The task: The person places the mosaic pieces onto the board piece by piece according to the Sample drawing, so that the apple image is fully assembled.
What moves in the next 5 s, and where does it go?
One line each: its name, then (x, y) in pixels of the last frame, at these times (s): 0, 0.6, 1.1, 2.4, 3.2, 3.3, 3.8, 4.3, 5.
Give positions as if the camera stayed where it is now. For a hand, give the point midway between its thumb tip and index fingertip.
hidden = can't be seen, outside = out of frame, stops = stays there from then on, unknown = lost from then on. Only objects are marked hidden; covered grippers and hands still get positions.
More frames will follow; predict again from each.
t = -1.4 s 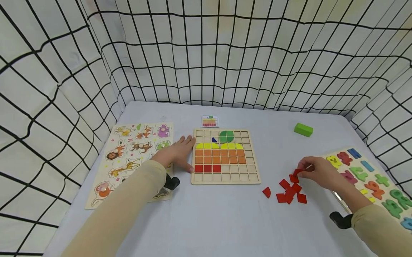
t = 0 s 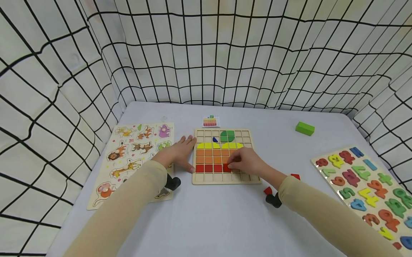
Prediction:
red square mosaic tile: (295, 176) (295, 176) (295, 176) (291, 172) (240, 167) (238, 167) stops
right hand: (219, 165) (221, 165) (264, 163) (281, 172) (233, 165) (231, 165) (228, 166) (230, 166) (274, 180)

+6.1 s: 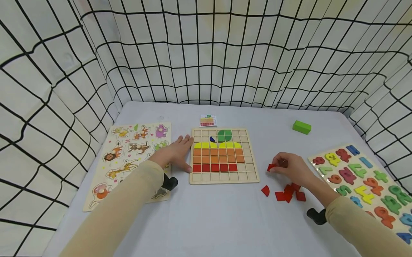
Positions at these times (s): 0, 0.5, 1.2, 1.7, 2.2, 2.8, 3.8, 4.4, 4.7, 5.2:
red square mosaic tile: (272, 168) (244, 167) stops
red quarter-circle mosaic tile: (266, 191) (266, 191) (266, 191) (266, 191) (266, 191) (253, 178) (222, 164) (222, 161) (216, 160) (199, 175)
right hand: (262, 168) (236, 165) (233, 165) (247, 175) (255, 195) (244, 175) (212, 160) (211, 161) (207, 159) (190, 171)

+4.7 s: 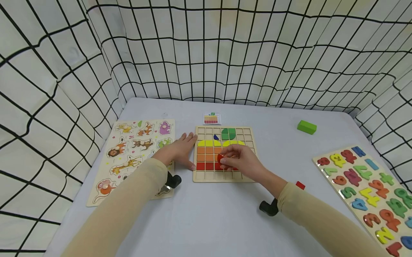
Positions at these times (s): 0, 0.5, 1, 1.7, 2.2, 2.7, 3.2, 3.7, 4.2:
red quarter-circle mosaic tile: (220, 158) (202, 173) stops
red square mosaic tile: (293, 190) (293, 190) (293, 190) (293, 190) (293, 190) (293, 190) (293, 189) (280, 175) (237, 167)
right hand: (211, 157) (194, 169) (192, 171) (200, 174) (258, 166) (281, 188) (282, 190) (270, 177) (229, 166)

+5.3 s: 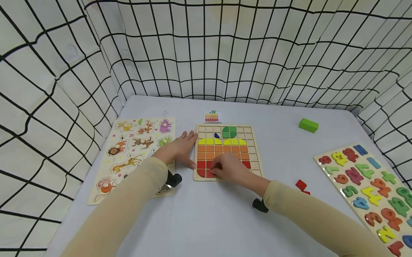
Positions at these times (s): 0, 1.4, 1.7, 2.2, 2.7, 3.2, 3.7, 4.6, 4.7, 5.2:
red square mosaic tile: (301, 185) (302, 185) (299, 180) (264, 165) (231, 171) (221, 174) stops
right hand: (203, 171) (289, 184) (287, 181) (256, 165) (223, 168) (214, 171) (214, 172) (284, 187) (287, 191) (289, 189)

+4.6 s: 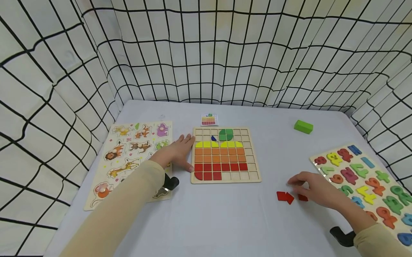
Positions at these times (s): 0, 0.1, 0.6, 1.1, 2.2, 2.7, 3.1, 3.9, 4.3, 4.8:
red square mosaic tile: (303, 197) (301, 194) (299, 188) (256, 173) (227, 176) stops
red square mosaic tile: (281, 196) (281, 196) (281, 196) (281, 196) (281, 196) (281, 196) (282, 196) (252, 179) (237, 175) (236, 175)
right hand: (280, 188) (284, 191) (286, 190) (248, 172) (219, 174) (251, 175) (270, 196) (244, 179) (230, 173) (228, 174)

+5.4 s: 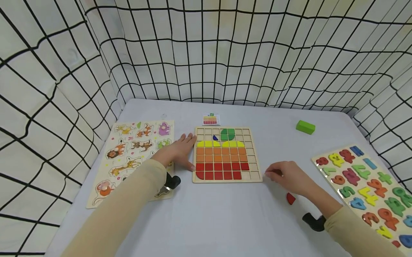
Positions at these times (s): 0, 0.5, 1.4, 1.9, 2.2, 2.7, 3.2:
red quarter-circle mosaic tile: (291, 198) (289, 195) (253, 174) (246, 174) (246, 174) (246, 174) hidden
right hand: (257, 176) (277, 198) (246, 172) (238, 172) stops

